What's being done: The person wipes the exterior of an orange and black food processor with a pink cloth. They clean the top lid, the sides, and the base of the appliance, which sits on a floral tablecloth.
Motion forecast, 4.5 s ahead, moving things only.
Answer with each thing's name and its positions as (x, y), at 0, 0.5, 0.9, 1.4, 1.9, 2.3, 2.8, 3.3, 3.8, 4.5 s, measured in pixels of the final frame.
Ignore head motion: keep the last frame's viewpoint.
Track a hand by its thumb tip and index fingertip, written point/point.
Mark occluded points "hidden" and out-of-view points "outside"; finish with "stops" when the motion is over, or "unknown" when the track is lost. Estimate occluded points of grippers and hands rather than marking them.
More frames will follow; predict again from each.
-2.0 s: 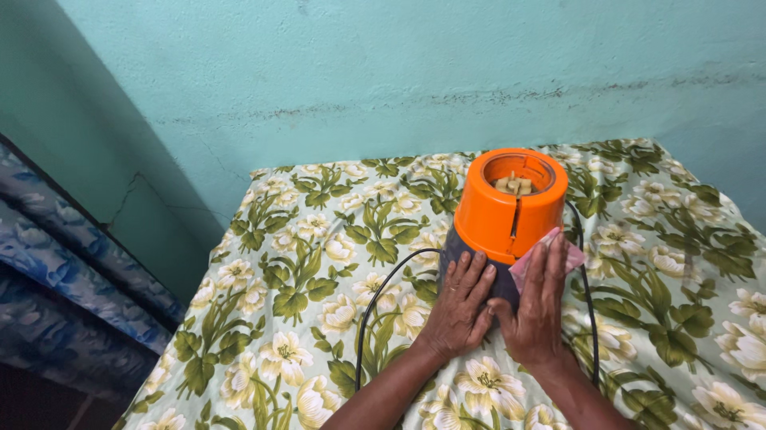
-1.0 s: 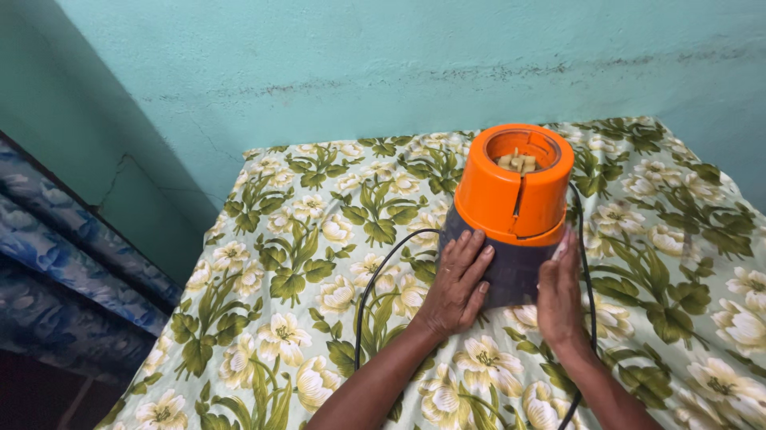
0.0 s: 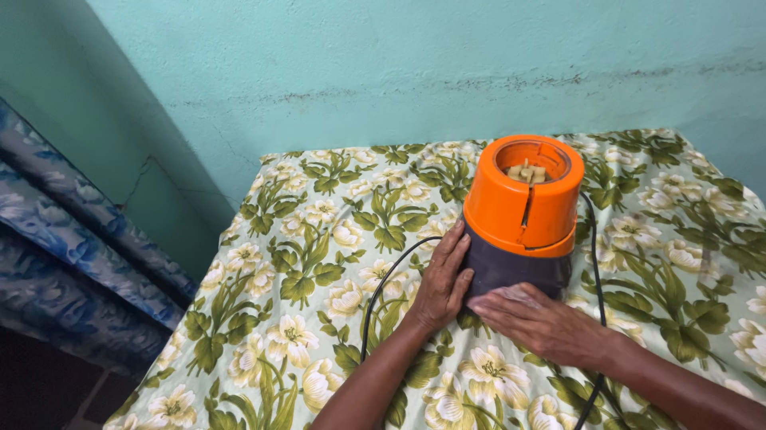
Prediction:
pink cloth: (503, 296) (534, 302) (543, 304) (520, 307) (507, 284) (535, 276) (566, 278) (571, 258) (566, 229) (547, 145)
left hand: (470, 271)/(469, 237) (470, 272)/(469, 239) (474, 271)/(470, 236) (472, 272)/(468, 237) (483, 281)/(469, 236) (483, 276)/(468, 233) (483, 277)/(470, 234) (483, 277)/(471, 233) (483, 277)/(470, 234) (491, 283)/(468, 232)
right hand: (519, 337)/(485, 312) (543, 323)/(519, 316) (536, 315)/(528, 308) (521, 323)/(512, 313) (506, 300)/(507, 292) (539, 276)/(540, 276) (573, 266)/(577, 264) (528, 280)/(579, 237) (527, 276)/(587, 214) (586, 162)/(555, 125)

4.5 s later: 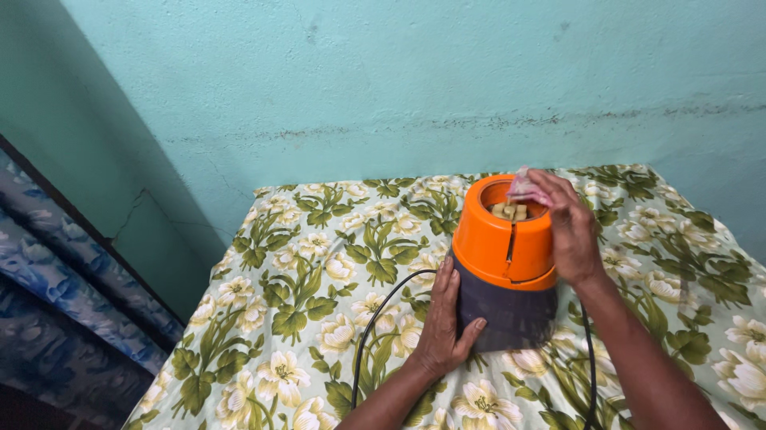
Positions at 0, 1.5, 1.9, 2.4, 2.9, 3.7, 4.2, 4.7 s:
orange and black food processor base: (504, 262) (504, 262) (504, 261) (504, 255) (498, 274) (468, 248) (473, 256) (466, 259)
pink cloth: (527, 189) (549, 251) (556, 292) (565, 210) (564, 224) (472, 155) (499, 175) (525, 274)
left hand: (481, 319)/(457, 269) (476, 312)/(456, 267) (474, 307)/(455, 262) (478, 162)/(507, 170) (468, 186)/(495, 202) (428, 184)/(429, 186) (444, 218)/(427, 195) (479, 335)/(450, 284)
right hand: (561, 206)/(533, 171) (522, 282)/(567, 233) (523, 312)/(568, 279) (481, 249)/(583, 197) (485, 274)/(581, 210) (506, 209)/(483, 157) (515, 189)/(499, 181) (515, 280)/(525, 264)

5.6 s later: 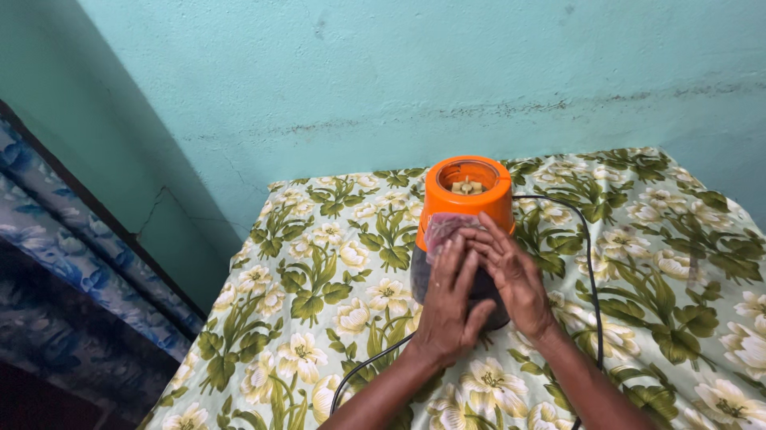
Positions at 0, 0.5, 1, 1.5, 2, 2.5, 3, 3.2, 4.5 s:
pink cloth: (450, 229) (455, 227) (432, 237) (416, 224) (417, 235) (418, 249) (426, 273) (429, 280) (517, 245)
left hand: (491, 303)/(471, 254) (487, 260)/(466, 222) (464, 255)/(418, 214) (418, 231)/(421, 223) (482, 265)/(426, 237) (490, 249)/(431, 223) (437, 253)/(409, 243) (497, 295)/(433, 268) (523, 298)/(521, 272)
right hand: (508, 254)/(480, 218) (481, 243)/(479, 188) (490, 239)/(478, 190) (499, 235)/(480, 190) (500, 240)/(479, 191) (502, 241)/(479, 192) (502, 240)/(479, 193) (503, 240)/(480, 193) (526, 236)/(484, 197)

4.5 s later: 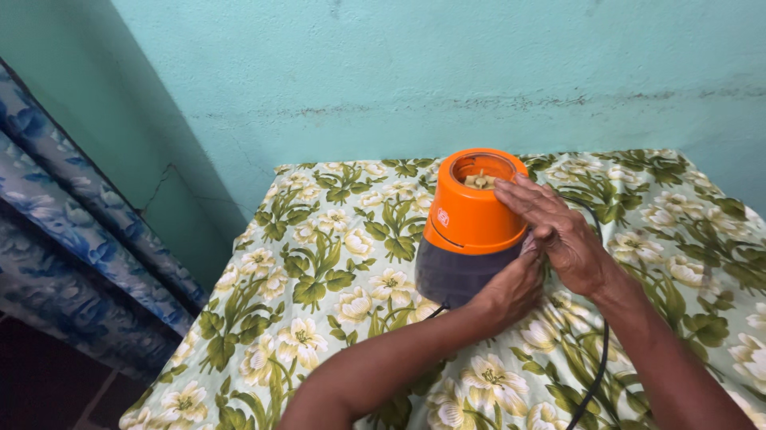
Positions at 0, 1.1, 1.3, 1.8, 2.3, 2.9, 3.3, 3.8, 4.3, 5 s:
pink cloth: (529, 244) (487, 278) (468, 278) (503, 274) (527, 265) (491, 273) (494, 273) (529, 246) (467, 278) (454, 266)
left hand: (532, 299)/(531, 271) (486, 330)/(514, 297) (475, 334)/(502, 299) (510, 334)/(529, 293) (521, 316)/(542, 285) (489, 323)/(521, 293) (490, 329)/(517, 295) (536, 319)/(529, 274) (467, 335)/(498, 302) (476, 323)/(489, 288)
right hand: (543, 236)/(500, 191) (533, 255)/(518, 216) (540, 289)/(527, 256) (550, 301)/(553, 261) (546, 320)/(556, 269) (510, 364)/(524, 303) (510, 366)/(523, 309) stops

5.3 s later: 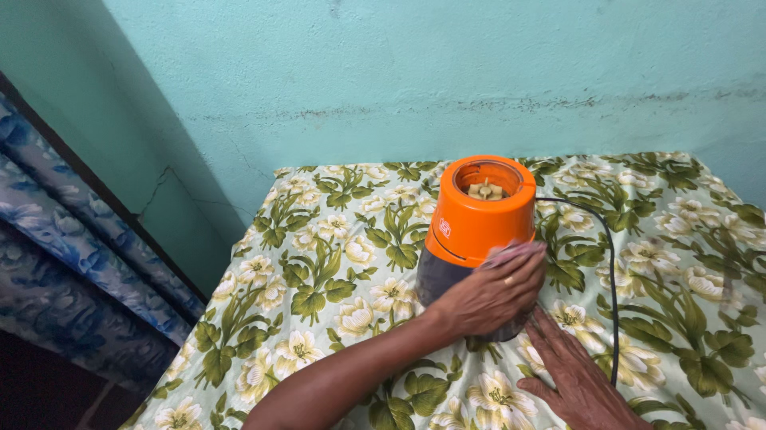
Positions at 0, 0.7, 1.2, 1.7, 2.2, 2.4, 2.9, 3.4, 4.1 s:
pink cloth: (512, 254) (426, 244) (431, 226) (435, 211) (431, 234) (430, 244) (514, 261) (523, 273) (524, 275)
left hand: (518, 299)/(538, 270) (508, 273)/(460, 220) (461, 230)/(429, 195) (438, 230)/(430, 204) (423, 239)/(416, 229) (506, 278)/(458, 225) (532, 326)/(541, 272) (518, 324)/(539, 288) (524, 326)/(547, 293)

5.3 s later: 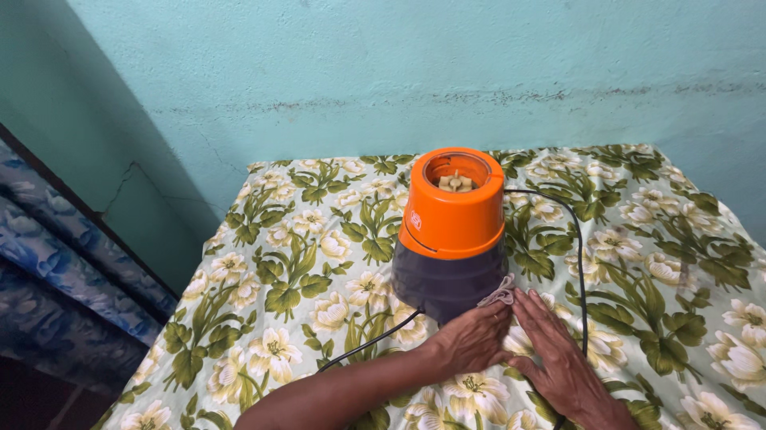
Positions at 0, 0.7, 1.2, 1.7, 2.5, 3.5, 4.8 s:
pink cloth: (499, 294) (481, 302) (440, 310) (499, 267) (494, 272) (404, 263) (407, 192)
left hand: (511, 361)/(506, 314) (490, 372)/(509, 327) (445, 384)/(462, 339) (494, 319)/(518, 291) (504, 325)/(531, 291) (420, 268)/(391, 254) (408, 209)/(401, 188)
right hand: (507, 358)/(519, 300) (502, 369)/(514, 315) (498, 378)/(511, 318) (487, 386)/(501, 319) stops

